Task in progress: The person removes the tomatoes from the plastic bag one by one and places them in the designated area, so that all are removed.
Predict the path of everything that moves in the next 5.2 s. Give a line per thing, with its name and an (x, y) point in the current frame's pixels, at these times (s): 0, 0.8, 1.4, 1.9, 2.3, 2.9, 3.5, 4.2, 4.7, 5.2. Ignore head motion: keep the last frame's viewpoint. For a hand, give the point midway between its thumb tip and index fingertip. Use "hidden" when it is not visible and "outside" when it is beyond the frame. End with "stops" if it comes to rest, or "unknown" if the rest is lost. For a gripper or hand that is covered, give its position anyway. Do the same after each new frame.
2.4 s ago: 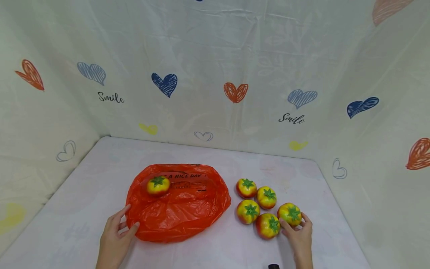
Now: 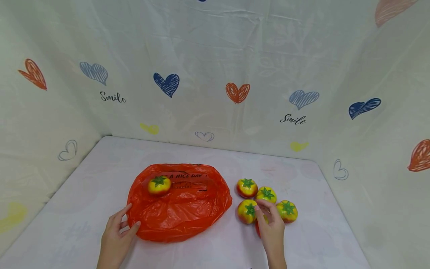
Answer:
right hand: (256, 204) (215, 198) (191, 186) (174, 185) (167, 184) (164, 187) (161, 186) (158, 184) stops

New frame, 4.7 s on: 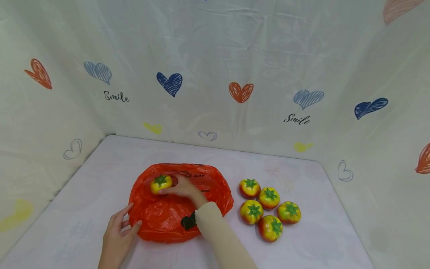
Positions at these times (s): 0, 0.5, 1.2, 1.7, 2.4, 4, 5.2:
yellow-red tomato with green top: (161, 185) (162, 185) (161, 187) (164, 189) (166, 196) (197, 204) (227, 212)
right hand: (159, 185) (158, 186) (159, 187) (161, 189) (163, 197) (196, 204) (227, 211)

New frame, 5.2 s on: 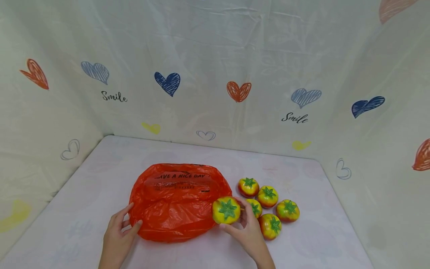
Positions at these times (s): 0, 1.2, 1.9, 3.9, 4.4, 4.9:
yellow-red tomato with green top: (226, 211) (266, 210) (276, 213) (296, 235) stops
right hand: (226, 210) (268, 211) (280, 213) (300, 238) unknown

